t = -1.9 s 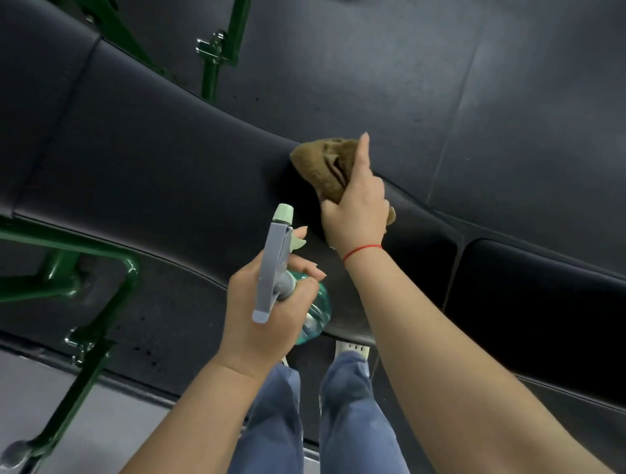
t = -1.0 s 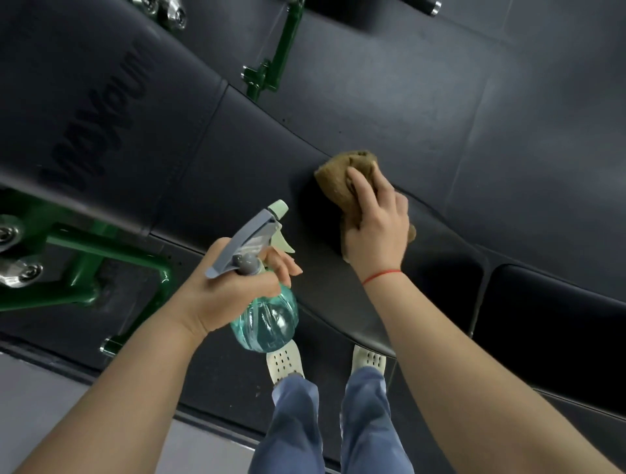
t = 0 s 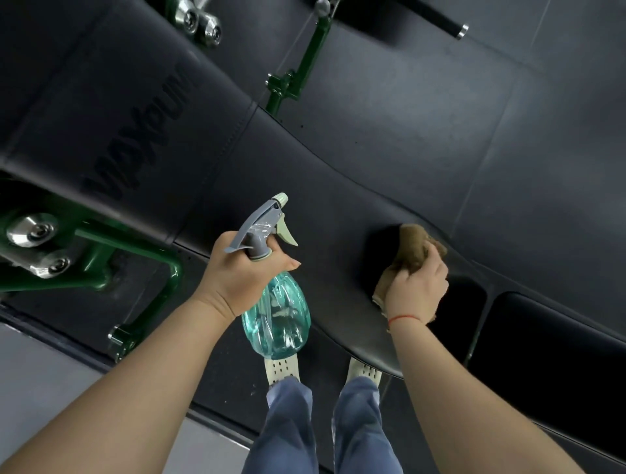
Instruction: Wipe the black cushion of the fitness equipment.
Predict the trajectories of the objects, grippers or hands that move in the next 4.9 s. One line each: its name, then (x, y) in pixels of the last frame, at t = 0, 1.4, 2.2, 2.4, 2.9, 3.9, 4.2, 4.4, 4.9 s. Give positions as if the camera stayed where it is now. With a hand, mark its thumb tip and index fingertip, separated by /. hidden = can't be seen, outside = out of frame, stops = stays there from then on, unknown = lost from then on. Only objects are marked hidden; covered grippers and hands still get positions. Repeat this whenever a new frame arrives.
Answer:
teal spray bottle with grey trigger head: (271, 283) (272, 283) (271, 281) (271, 281) (270, 282) (287, 319) (309, 385) (305, 399) (310, 419)
rolled brown cleaning cloth: (408, 262) (361, 187) (353, 205) (364, 181) (389, 186) (380, 341) (415, 355) (400, 335) (372, 359)
left hand: (286, 256)/(274, 269) (289, 256)/(283, 266) (278, 255)/(283, 268) (281, 255)/(274, 269) (282, 256)/(287, 265) (299, 295)/(295, 307) (317, 362)/(327, 365) (312, 376)/(306, 378) (323, 394)/(323, 371)
right hand: (406, 271)/(425, 244) (366, 193)/(374, 154) (354, 219)/(364, 179) (363, 164)/(363, 153) (396, 173)/(404, 154) (375, 362)/(388, 328) (419, 358)/(442, 335) (399, 333)/(423, 306) (377, 381)/(366, 360)

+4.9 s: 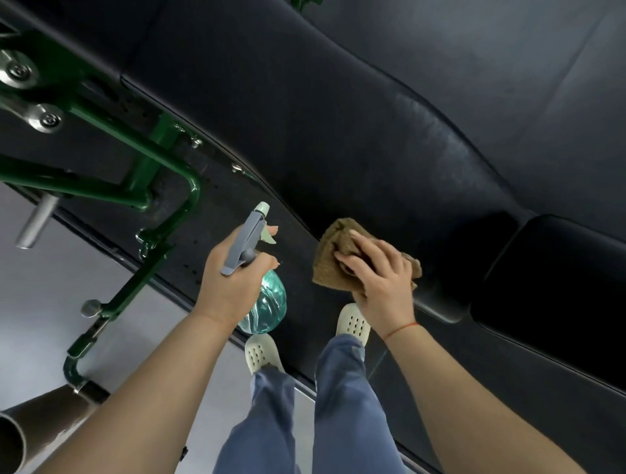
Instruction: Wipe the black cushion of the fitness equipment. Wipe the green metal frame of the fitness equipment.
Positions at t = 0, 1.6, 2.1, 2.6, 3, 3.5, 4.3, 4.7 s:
teal spray bottle with grey trigger head: (256, 279) (45, 241) (12, 201) outside outside (66, 191) outside outside
rolled brown cleaning cloth: (350, 256) hidden (240, 162) (230, 61) (297, 68) (338, 75) (307, 44) (288, 45)
left hand: (273, 257)/(278, 239) (80, 223)/(51, 218) (38, 166)/(26, 161) outside (33, 55)/outside (132, 70)/(85, 113) outside outside

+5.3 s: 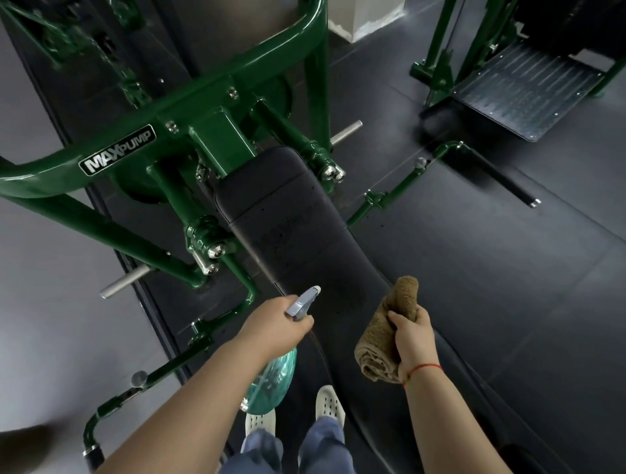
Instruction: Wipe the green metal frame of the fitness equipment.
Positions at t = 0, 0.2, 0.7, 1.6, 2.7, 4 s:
teal spray bottle with grey trigger head: (277, 357) (273, 345) (296, 305) (303, 299) stops
rolled brown cleaning cloth: (386, 330) (379, 326) (348, 235) (366, 242) (375, 261) (362, 371)
left hand: (310, 315)/(301, 323) (300, 310)/(294, 312) (315, 287)/(319, 292) (316, 274)/(310, 289) (317, 278)/(315, 287) (315, 282)/(309, 289)
right hand: (391, 310)/(402, 300) (379, 313)/(403, 294) (340, 222)/(354, 215) (357, 217)/(356, 223) (372, 241)/(370, 243) (347, 382)/(369, 361)

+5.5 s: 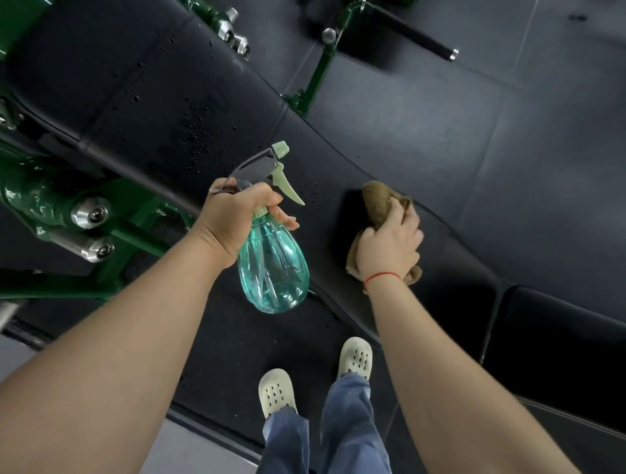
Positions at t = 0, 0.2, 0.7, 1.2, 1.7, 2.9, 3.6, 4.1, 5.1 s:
teal spray bottle with grey trigger head: (268, 237) (265, 245) (241, 271) (223, 260) (208, 269) (132, 350) (171, 374) (203, 378) (266, 333)
rolled brown cleaning cloth: (381, 227) (348, 238) (351, 172) (290, 225) (310, 123) (240, 227) (264, 266) (340, 304) (373, 294)
left hand: (278, 199)/(272, 214) (279, 207)/(271, 225) (244, 233)/(241, 254) (223, 224)/(222, 242) (212, 235)/(219, 252) (138, 318)/(148, 327) (182, 342)/(186, 362) (223, 346)/(217, 375) (280, 305)/(272, 328)
right hand: (371, 229)/(393, 200) (340, 251)/(351, 209) (350, 164)/(363, 136) (289, 242)/(283, 203) (317, 112)/(321, 87) (221, 256)/(201, 251) (251, 289)/(225, 283) (328, 332)/(307, 323) (363, 309)/(375, 269)

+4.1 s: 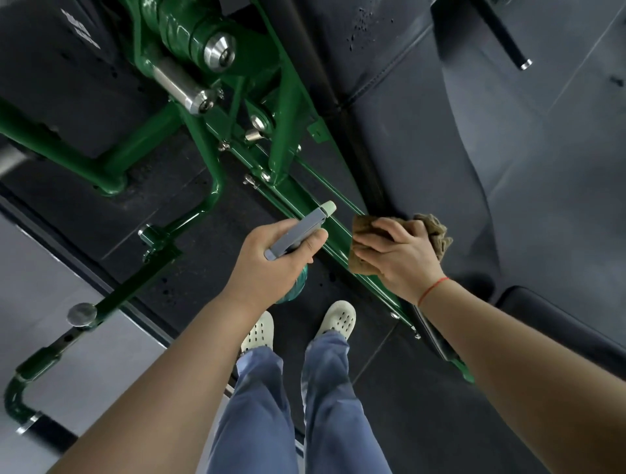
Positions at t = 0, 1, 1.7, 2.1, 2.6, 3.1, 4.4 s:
teal spray bottle with grey trigger head: (293, 256) (355, 236) (355, 213) (360, 185) (334, 102) outside outside
rolled brown cleaning cloth: (399, 242) (431, 242) (418, 118) (419, 109) (370, 68) outside outside
left hand: (322, 231)/(307, 257) (382, 211)/(356, 235) (377, 181)/(359, 201) (374, 152)/(365, 167) (352, 50)/(349, 66) outside outside
right hand: (377, 266)/(360, 252) (418, 253)/(439, 220) (407, 134)/(432, 87) (407, 121)/(432, 73) (361, 94)/(367, 34) outside outside

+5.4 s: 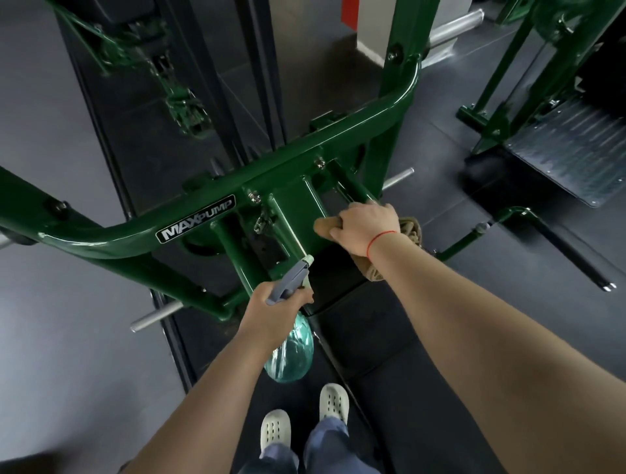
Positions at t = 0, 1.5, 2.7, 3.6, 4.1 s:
teal spray bottle with grey trigger head: (290, 324) (294, 317) (297, 312) (300, 312) (280, 304)
rolled brown cleaning cloth: (370, 244) (360, 230) (403, 271) (416, 299) (405, 294)
left hand: (311, 290)/(293, 295) (318, 284)/(296, 294) (314, 277)/(319, 288) (320, 278)/(307, 280) (299, 274)/(283, 278)
right hand: (329, 223)/(343, 231) (339, 213)/(353, 222) (408, 247)/(406, 254) (423, 275)/(419, 278) (413, 270)/(424, 264)

